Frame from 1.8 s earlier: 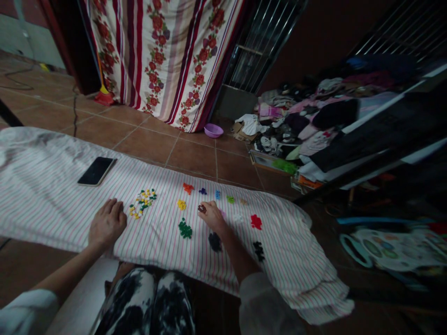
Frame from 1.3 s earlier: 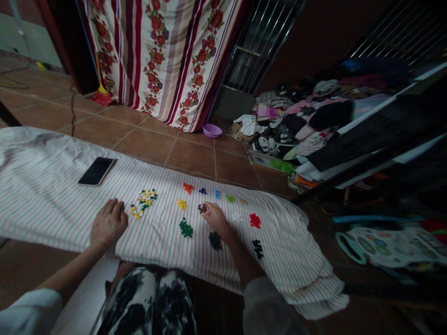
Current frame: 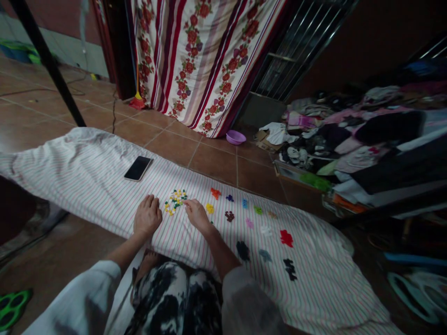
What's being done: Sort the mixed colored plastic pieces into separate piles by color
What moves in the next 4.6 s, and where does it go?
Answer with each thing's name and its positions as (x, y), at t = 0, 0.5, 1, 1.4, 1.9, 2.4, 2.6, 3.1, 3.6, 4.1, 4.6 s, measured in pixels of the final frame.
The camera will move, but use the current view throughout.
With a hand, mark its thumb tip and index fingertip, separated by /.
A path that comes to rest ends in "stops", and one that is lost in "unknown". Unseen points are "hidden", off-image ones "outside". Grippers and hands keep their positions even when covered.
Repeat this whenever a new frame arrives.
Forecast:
small tan plastic piece: hidden (181, 200) (182, 201) (199, 201) (260, 211) (264, 211) (264, 211) (264, 211) hidden hidden hidden
right hand: (187, 207)/(182, 203) (182, 205)/(180, 203) (185, 207)/(181, 205) (201, 205)/(197, 202) (260, 215)/(258, 210) (265, 218)/(260, 211) (266, 217)/(262, 211) (265, 214)/(260, 211) unknown

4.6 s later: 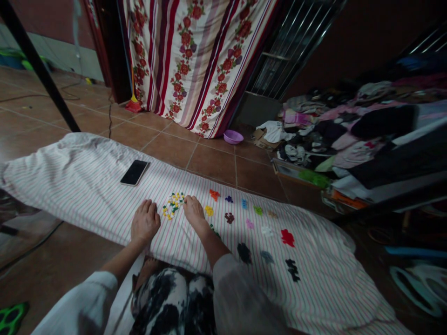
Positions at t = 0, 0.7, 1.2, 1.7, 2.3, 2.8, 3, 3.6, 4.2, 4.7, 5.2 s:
small dark green plastic piece: (184, 201) (186, 210) (218, 226) (214, 230) (212, 228) hidden hidden hidden hidden hidden hidden
small dark green plastic piece: hidden hidden hidden hidden hidden hidden hidden (175, 207) (198, 215) (214, 229) (215, 231)
right hand: (186, 204)/(183, 202) (190, 213)/(185, 211) (220, 228)/(215, 224) (219, 235)/(212, 230) (216, 229)/(210, 226) (185, 217)/(179, 213) (183, 213)/(176, 209) (178, 209)/(177, 207) (200, 219)/(197, 217) (218, 232)/(213, 229) (219, 235)/(213, 230)

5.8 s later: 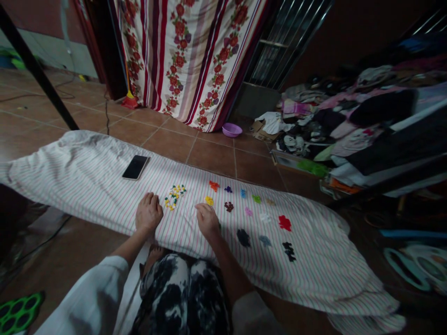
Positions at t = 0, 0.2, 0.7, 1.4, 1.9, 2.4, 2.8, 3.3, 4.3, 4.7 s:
small dark green plastic piece: hidden hidden (184, 191) (191, 198) (208, 214) hidden hidden hidden hidden hidden
left hand: (158, 204)/(158, 197) (158, 204)/(158, 197) (158, 204)/(158, 196) (158, 205)/(159, 196) (158, 205)/(158, 197) (163, 214)/(165, 204) (208, 246)/(215, 237) (207, 252)/(215, 236) (202, 238)/(213, 229) (208, 239)/(213, 234)
right hand: (200, 211)/(193, 208) (193, 204)/(186, 199) (187, 194)/(183, 191) (193, 201)/(189, 201) (211, 220)/(206, 215) (208, 233)/(210, 218) (224, 238)/(216, 224) (219, 236)/(211, 227) (219, 238)/(212, 229) (219, 238)/(214, 234)

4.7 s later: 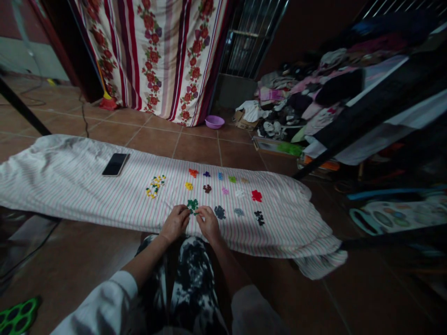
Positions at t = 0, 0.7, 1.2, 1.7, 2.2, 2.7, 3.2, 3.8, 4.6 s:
left hand: (187, 217)/(192, 213) (186, 216)/(191, 210) (186, 215)/(190, 212) (185, 216)/(192, 204) (186, 213)/(191, 204) (186, 212)/(190, 201) (183, 211)/(185, 198) (181, 212)/(184, 199) (170, 214)/(174, 204)
right hand: (198, 215)/(193, 213) (198, 216)/(194, 212) (195, 214)/(192, 207) (193, 212)/(191, 208) (196, 208)/(193, 206) (198, 204)/(191, 200) (189, 205)/(186, 202) (186, 212)/(183, 201) (185, 205)/(184, 206)

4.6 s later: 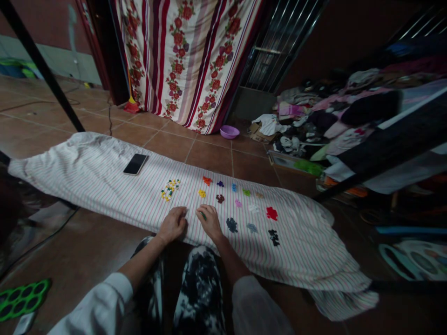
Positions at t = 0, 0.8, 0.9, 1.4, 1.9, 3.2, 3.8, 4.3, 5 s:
left hand: (182, 220)/(187, 210) (170, 214)/(177, 209) (167, 209)/(173, 204) (150, 195)/(152, 194) (148, 198)/(151, 194) (147, 198)/(150, 194) (201, 233)/(202, 216) (201, 224)/(203, 212) (203, 222)/(207, 213)
right hand: (198, 213)/(196, 213) (199, 213)/(197, 214) (200, 213)/(198, 216) (202, 222)/(201, 212) (201, 217)/(201, 208) (209, 226)/(211, 219) (216, 218)/(210, 210) (213, 214)/(205, 208) (213, 212)/(204, 206)

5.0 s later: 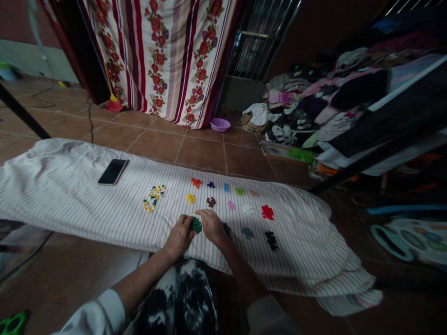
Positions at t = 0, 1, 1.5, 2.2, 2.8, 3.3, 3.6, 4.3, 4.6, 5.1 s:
small dark green plastic piece: hidden hidden hidden (156, 202) (175, 204) (194, 214) (193, 215) (193, 216) hidden hidden
left hand: (192, 231)/(197, 220) (151, 219)/(156, 213) (131, 202)/(133, 197) stops
right hand: (203, 218)/(193, 212) (194, 213)/(188, 213) (169, 211)/(162, 210) (157, 204)/(153, 204) (179, 207)/(173, 205) (197, 216)/(191, 216) (196, 217)/(191, 216) (197, 216)/(190, 215) (188, 209)/(183, 208) (167, 197)/(163, 193)

